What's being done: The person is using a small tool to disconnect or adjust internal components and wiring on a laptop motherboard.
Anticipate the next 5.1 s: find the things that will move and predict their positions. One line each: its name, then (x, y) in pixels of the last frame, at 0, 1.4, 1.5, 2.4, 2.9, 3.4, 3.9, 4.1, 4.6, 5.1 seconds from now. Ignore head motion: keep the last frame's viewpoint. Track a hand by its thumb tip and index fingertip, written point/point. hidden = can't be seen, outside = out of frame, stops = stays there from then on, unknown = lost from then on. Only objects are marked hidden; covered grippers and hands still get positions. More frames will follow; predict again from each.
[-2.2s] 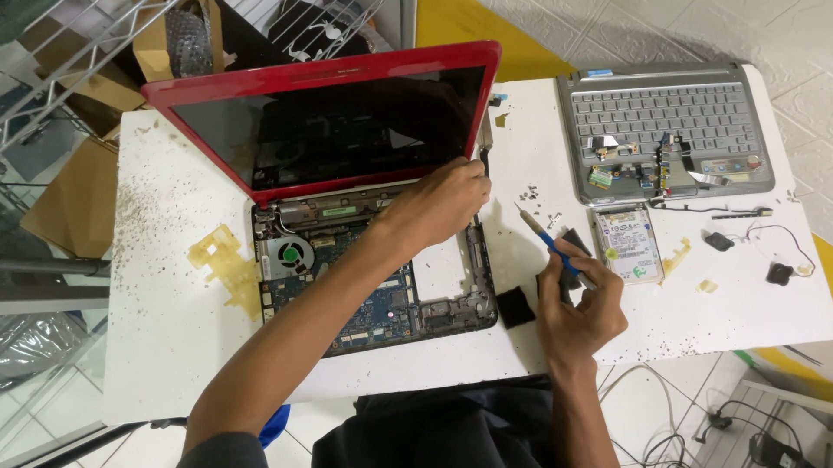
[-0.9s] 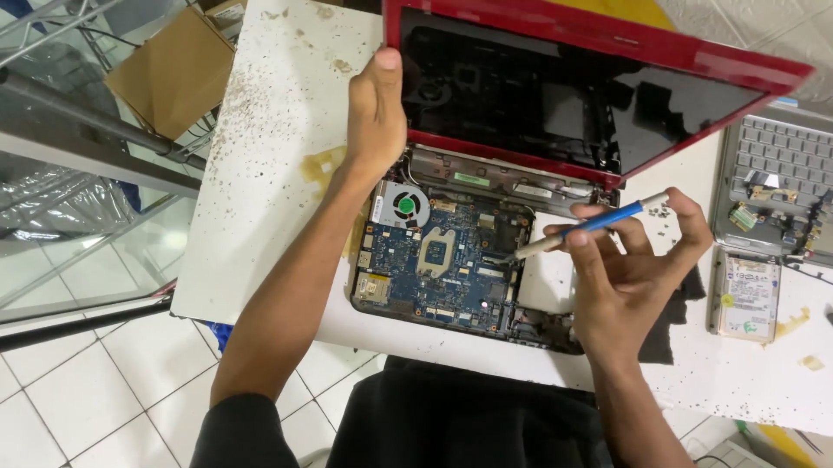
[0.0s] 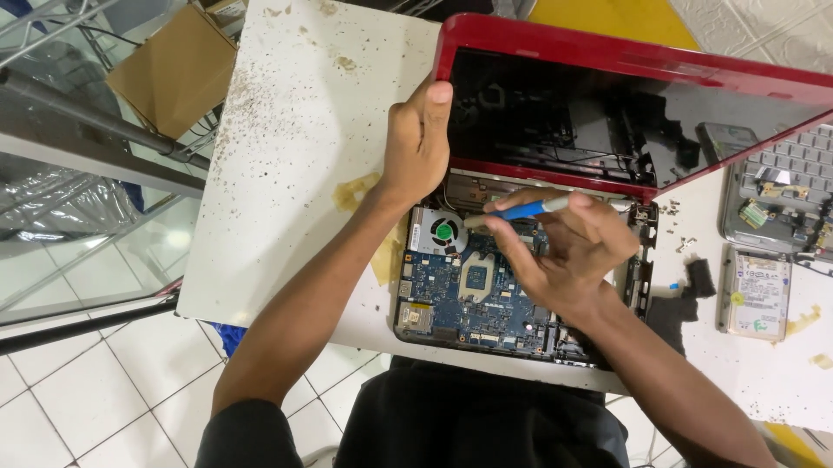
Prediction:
blue-handled screwdriver: (518, 212) (455, 186) (448, 185) (446, 189) (434, 181) (436, 177) (443, 170) (446, 174) (435, 173) (435, 187)
left hand: (445, 95)/(452, 124) (444, 94)/(436, 132) (446, 93)/(435, 132) (440, 88)/(431, 140) (402, 65)/(419, 100) (440, 147)/(436, 149) (464, 191)/(461, 177) (464, 200)/(457, 168) (453, 206)/(452, 167) (443, 191)/(448, 163)
right hand: (493, 209)/(587, 197) (435, 208)/(469, 160) (428, 205)/(445, 177) (435, 196)/(451, 163) (433, 188)/(428, 158) (435, 186)/(445, 162) (437, 194)/(448, 163) (443, 186)/(459, 156) (428, 199)/(434, 166) (433, 195)/(438, 164)

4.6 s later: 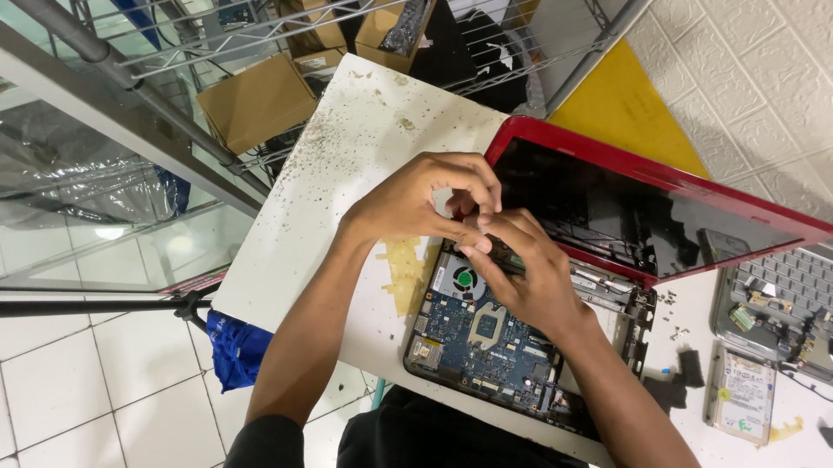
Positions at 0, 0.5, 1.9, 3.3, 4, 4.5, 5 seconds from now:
blue-handled screwdriver: (480, 224) (479, 234) (477, 228) (480, 242) (485, 237) (492, 235) (495, 231)
left hand: (491, 252)/(494, 222) (487, 239)/(494, 218) (488, 248)/(492, 229) (494, 250)/(493, 235) (493, 258)/(490, 229) (489, 241)/(484, 216) (493, 218)/(485, 209)
right hand: (468, 244)/(481, 218) (474, 241)/(485, 217) (463, 245)/(474, 216) (473, 245)/(491, 216) (478, 243)/(488, 220) (481, 237)/(495, 215) (496, 233)/(512, 209)

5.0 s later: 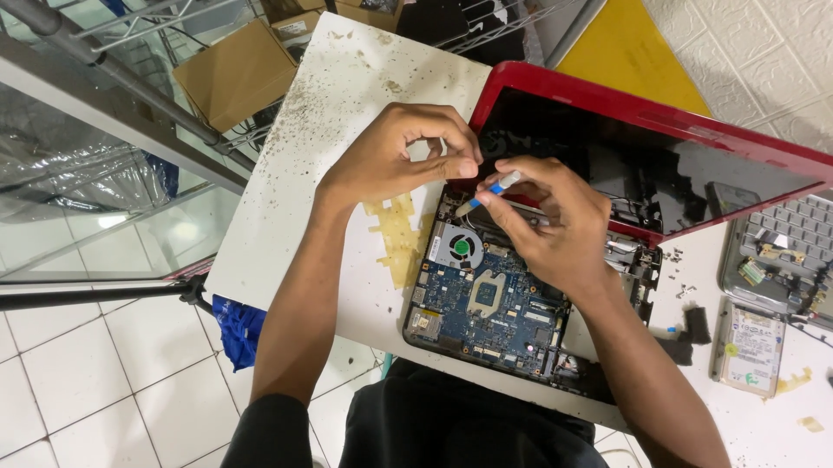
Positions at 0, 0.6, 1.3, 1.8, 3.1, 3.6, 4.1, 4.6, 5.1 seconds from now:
blue-handled screwdriver: (488, 192) (479, 191) (494, 204) (502, 198) (523, 196) (506, 200) (506, 203) (488, 214) (499, 208)
left hand: (484, 177)/(477, 168) (449, 209)/(449, 194) (446, 218)/(449, 210) (450, 219)/(450, 214) (448, 224)/(460, 204) (449, 225)/(460, 210) (452, 226)/(458, 216) (447, 213)/(458, 205) (450, 210)/(460, 206)
right hand: (490, 194)/(506, 167) (479, 192)/(491, 167) (495, 201)/(520, 185) (505, 192)/(537, 185) (529, 183)/(569, 176) (508, 196)/(539, 191) (509, 201)/(539, 193) (475, 209)/(496, 204) (497, 203)/(518, 198)

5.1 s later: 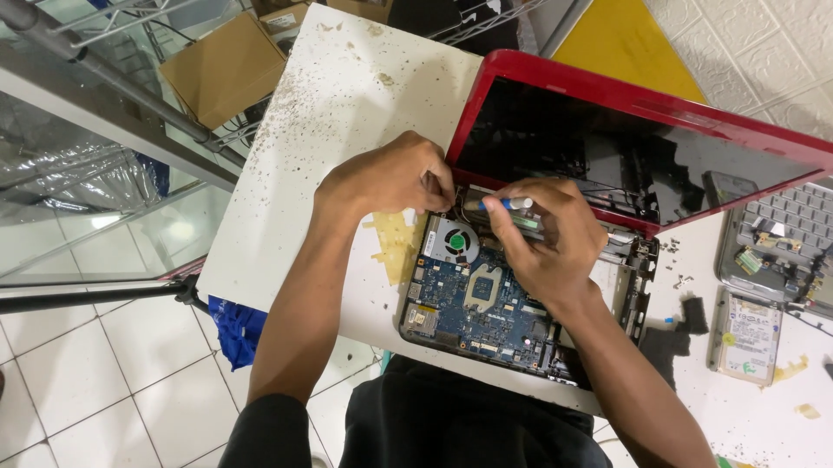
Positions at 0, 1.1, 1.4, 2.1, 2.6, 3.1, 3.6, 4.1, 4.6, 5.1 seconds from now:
blue-handled screwdriver: (496, 204) (450, 247) (434, 275) (469, 261) (483, 219) (471, 202) (470, 204) (475, 200) (477, 182) (517, 197)
right hand: (493, 199)/(515, 194) (455, 279)/(442, 288) (433, 279)/(414, 288) (469, 275)/(460, 275) (491, 228)/(492, 220) (479, 204)/(476, 189) (476, 205)/(473, 191) (485, 198)/(478, 177) (489, 174)/(480, 151) (534, 194)/(541, 179)

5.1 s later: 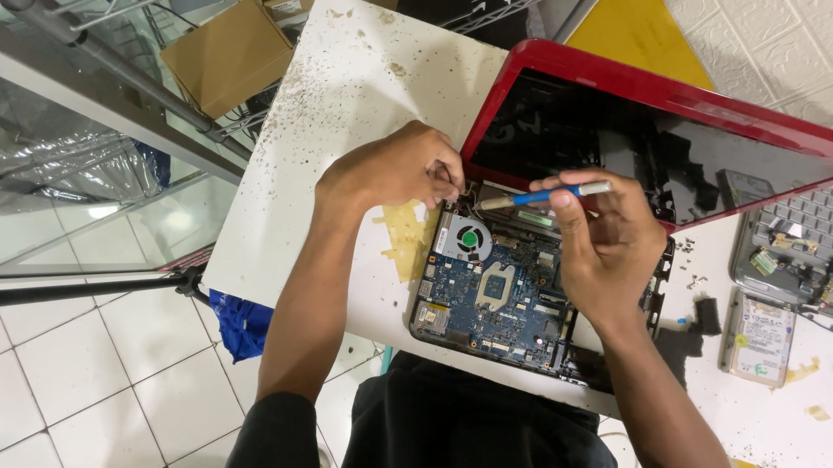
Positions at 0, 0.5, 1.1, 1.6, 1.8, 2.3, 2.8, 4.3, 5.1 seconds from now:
blue-handled screwdriver: (540, 196) (530, 223) (636, 294) (704, 346) (680, 333) (622, 334) (645, 335) (653, 338) (645, 334)
left hand: (444, 208)/(459, 202) (453, 207)/(459, 203) (466, 209)/(459, 208) (451, 250)/(447, 231) (442, 264)/(446, 258) (437, 261)/(443, 251) (442, 271)/(446, 252) (445, 245)/(436, 251) (450, 229)/(429, 243)
right hand: (559, 193)/(567, 178) (530, 207)/(554, 201) (655, 285)/(653, 263) (741, 327)/(735, 307) (703, 327)/(710, 298) (602, 340)/(668, 305) (629, 330)/(704, 315) (634, 328)/(715, 330) (622, 328)/(698, 318)

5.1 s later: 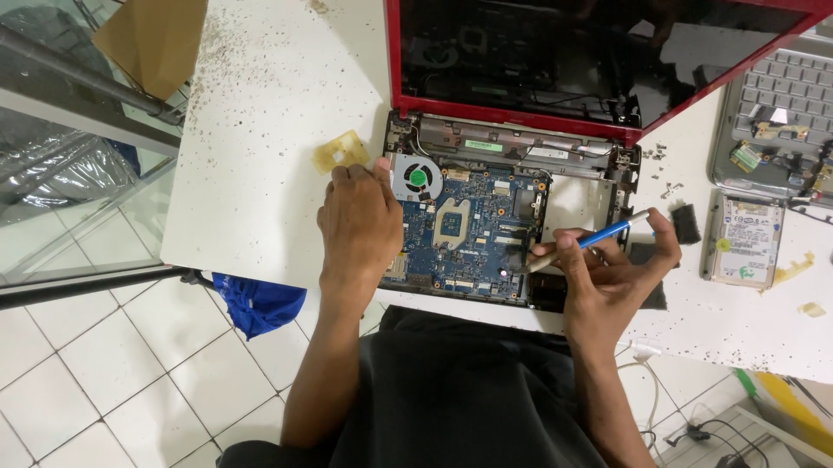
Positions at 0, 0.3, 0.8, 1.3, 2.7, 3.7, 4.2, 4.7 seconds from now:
blue-handled screwdriver: (588, 241) (588, 241) (597, 243) (590, 246) (608, 249) (612, 250) (611, 251) (627, 223)
left hand: (382, 163)/(372, 184) (382, 164)/(375, 189) (384, 159)/(384, 195) (370, 161)/(375, 208) (449, 167)/(405, 150) (429, 197)/(407, 164) (457, 185)/(450, 148) (452, 186)/(447, 180)
right hand: (566, 238)/(641, 215) (565, 237)/(639, 216) (581, 237)/(653, 221) (574, 240)/(645, 225) (590, 245)/(669, 237) (594, 236)/(671, 237) (594, 239)/(671, 237) (600, 226)/(714, 185)

